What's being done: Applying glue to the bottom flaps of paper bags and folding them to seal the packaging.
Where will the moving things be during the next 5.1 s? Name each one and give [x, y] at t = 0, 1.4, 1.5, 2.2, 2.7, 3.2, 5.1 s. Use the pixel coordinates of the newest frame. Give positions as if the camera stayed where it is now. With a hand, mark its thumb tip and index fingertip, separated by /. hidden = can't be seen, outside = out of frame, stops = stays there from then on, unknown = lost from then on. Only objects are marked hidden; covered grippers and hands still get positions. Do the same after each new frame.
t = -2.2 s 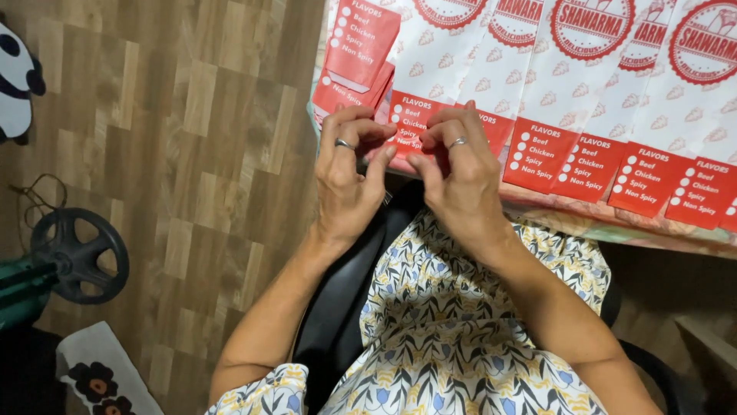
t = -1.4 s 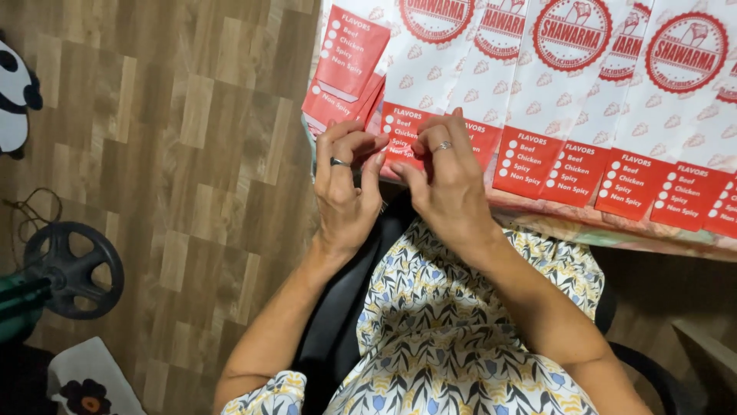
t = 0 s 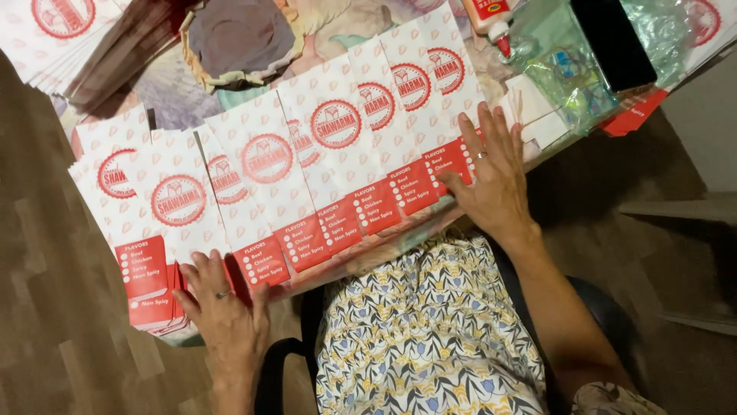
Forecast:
bunch of red-and-white shawarma paper bags: [334, 161] [311, 173] [311, 173] [311, 173] [311, 173] [311, 173] [299, 179]
white glue bottle with red cap: [488, 9] [487, 0] outside outside outside stops
round purple fabric mat with cream trim: [242, 37] [242, 37] [242, 37] [242, 37] [246, 49] [221, 33] [240, 61]
left hand: [264, 283]/[211, 253] [243, 110]/[230, 105] [242, 96]/[231, 93] [245, 84]/[232, 67] [242, 80]/[224, 80] [210, 70]/[187, 64] [150, 142]/[134, 126]
right hand: [437, 175]/[461, 117] [480, 32]/outside [478, 17]/outside outside [438, 54]/[455, 52] [274, 54]/[266, 43] [313, 66]/[301, 38]

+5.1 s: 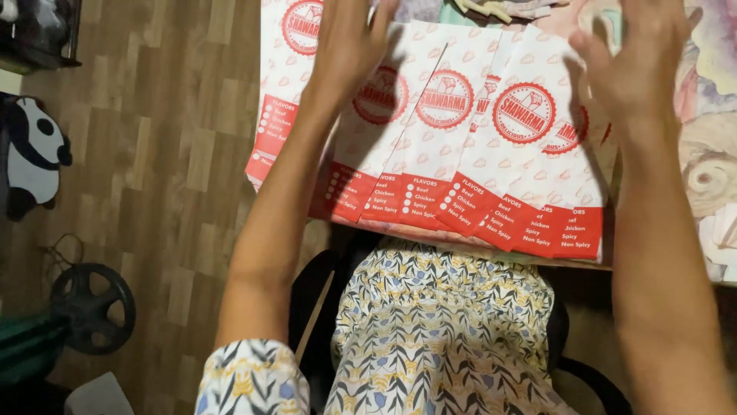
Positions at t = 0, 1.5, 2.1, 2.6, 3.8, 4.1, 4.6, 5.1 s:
bunch of red-and-white shawarma paper bags: [466, 141] [499, 158] [540, 152] [490, 119] [519, 131] [526, 177] [511, 213] [506, 209]
left hand: [382, 23]/outside [500, 174]/[461, 120] [509, 171]/[488, 135] [481, 126]/[502, 109] [540, 164]/[501, 119] [462, 169]/[420, 107] [467, 211]/[452, 172] [478, 220]/[459, 166]
right hand: [578, 37]/outside [510, 189]/[605, 148] [548, 204]/[679, 99] [585, 173]/[578, 172] [575, 210]/[616, 189] [608, 221]/[642, 202] [710, 246]/[719, 238] [665, 264]/[671, 258]

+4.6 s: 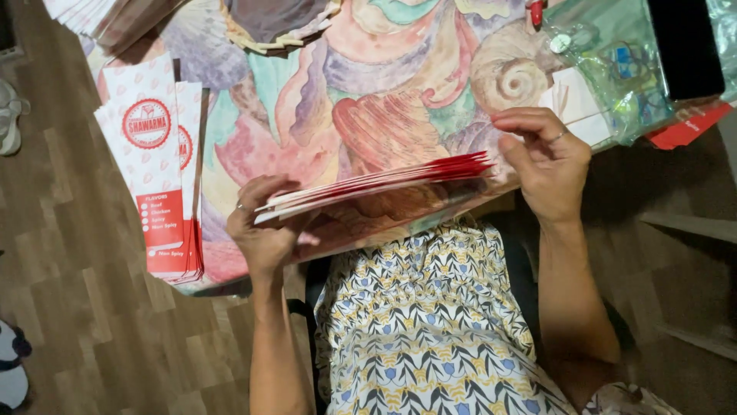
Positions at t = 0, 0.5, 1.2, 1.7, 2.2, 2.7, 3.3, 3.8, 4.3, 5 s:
left hand: [320, 204]/[285, 180] [335, 207]/[290, 173] [337, 207]/[291, 174] [343, 213]/[301, 181] [338, 208]/[302, 182] [338, 204]/[303, 179] [338, 205]/[303, 175] stops
right hand: [495, 136]/[497, 128] [494, 166]/[495, 159] [482, 180]/[489, 172] [486, 182]/[488, 175] [492, 166]/[496, 164] [488, 159]/[490, 157] [487, 174]/[492, 170] [493, 159]/[494, 157] [492, 165]/[492, 164] [489, 167]/[488, 168]

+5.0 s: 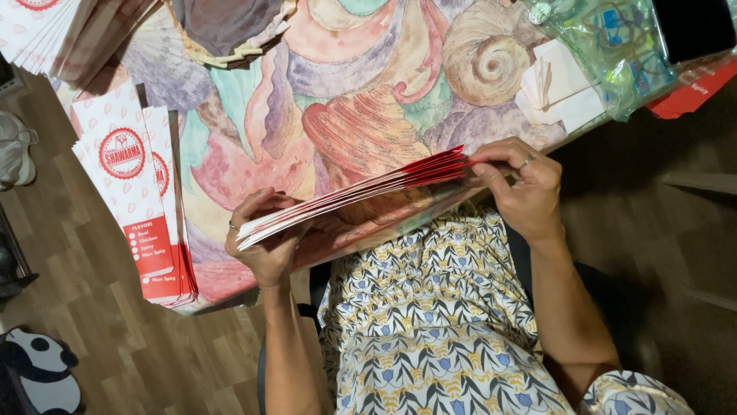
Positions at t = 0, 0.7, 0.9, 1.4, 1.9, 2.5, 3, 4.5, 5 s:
bunch of red-and-white shawarma paper bags: [352, 195] [353, 193] [353, 194] [351, 195] [352, 196] [354, 192] [417, 233] [445, 347] [436, 321]
left hand: [314, 214]/[272, 189] [318, 212]/[273, 188] [317, 213]/[272, 188] [310, 211]/[263, 188] [313, 210]/[260, 185] [312, 206]/[273, 188] [305, 262]/[226, 203] [431, 329]/[441, 330] [426, 292]/[445, 265]
right hand: [471, 160]/[471, 162] [468, 146]/[461, 141] [464, 142]/[460, 141] [467, 153]/[453, 146] [447, 175]/[448, 159] [449, 177]/[449, 160] [529, 222]/[573, 168] [482, 343]/[490, 328] [475, 310]/[489, 299]

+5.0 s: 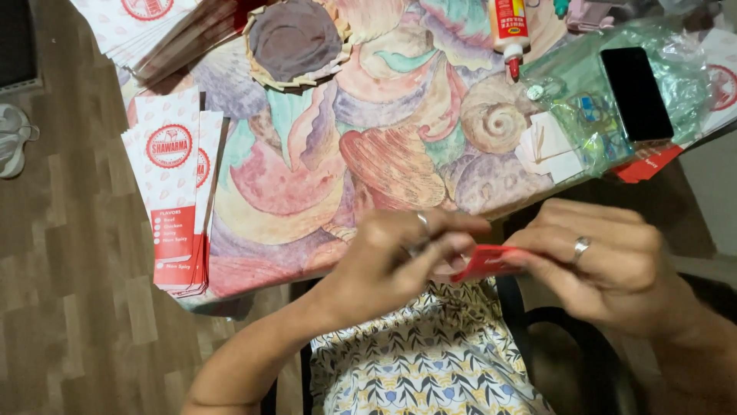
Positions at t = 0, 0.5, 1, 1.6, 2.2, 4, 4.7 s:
bunch of red-and-white shawarma paper bags: [470, 265] [450, 255] [479, 244] [472, 256] [468, 270] [472, 32] hidden
stack of red-and-white shawarma paper bags: [174, 193] [174, 193] [174, 193] [174, 193] [174, 193] [174, 189] [200, 181]
left hand: [465, 239]/[479, 223] [450, 245]/[439, 246] [476, 252]/[461, 251] [458, 251]/[471, 246] [453, 257]/[470, 250] [188, 200]/[176, 198] [239, 202]/[199, 181]
right hand: [502, 255]/[511, 248] [541, 235]/[535, 213] [504, 255]/[494, 225] [497, 257]/[493, 240] [489, 263]/[491, 254] [536, 32]/[547, 17] outside

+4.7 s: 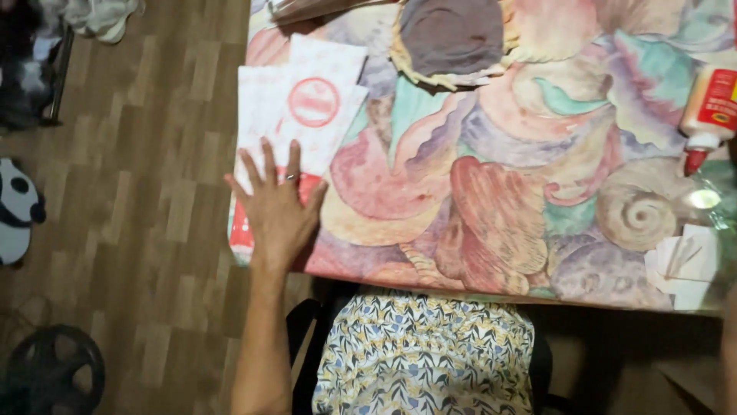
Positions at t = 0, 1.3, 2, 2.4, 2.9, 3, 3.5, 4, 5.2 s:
stack of red-and-white shawarma paper bags: [294, 141] [314, 170] stops
single shawarma paper bag: hidden [541, 195] [547, 196] [549, 199] [547, 199] [547, 199] [548, 200] [566, 195] [638, 208]
single shawarma paper bag: hidden [434, 182] [434, 182] [434, 182] [434, 182] [434, 182] [434, 182] [434, 181] [534, 189]
left hand: [327, 182]/[295, 144] [492, 292]/[491, 255] [514, 292]/[516, 279] [517, 292]/[519, 284] [518, 286]/[516, 282] [518, 284]/[518, 281] [508, 284]/[523, 281] [454, 266]/[468, 239] [518, 293]/[523, 277]
right hand: [682, 39]/[690, 14] [495, 287]/[493, 266] [522, 299]/[527, 289] [532, 298]/[536, 294] [531, 290]/[535, 291] [530, 286]/[536, 290] [542, 287]/[541, 280] [540, 283]/[539, 266] [531, 297]/[538, 285]

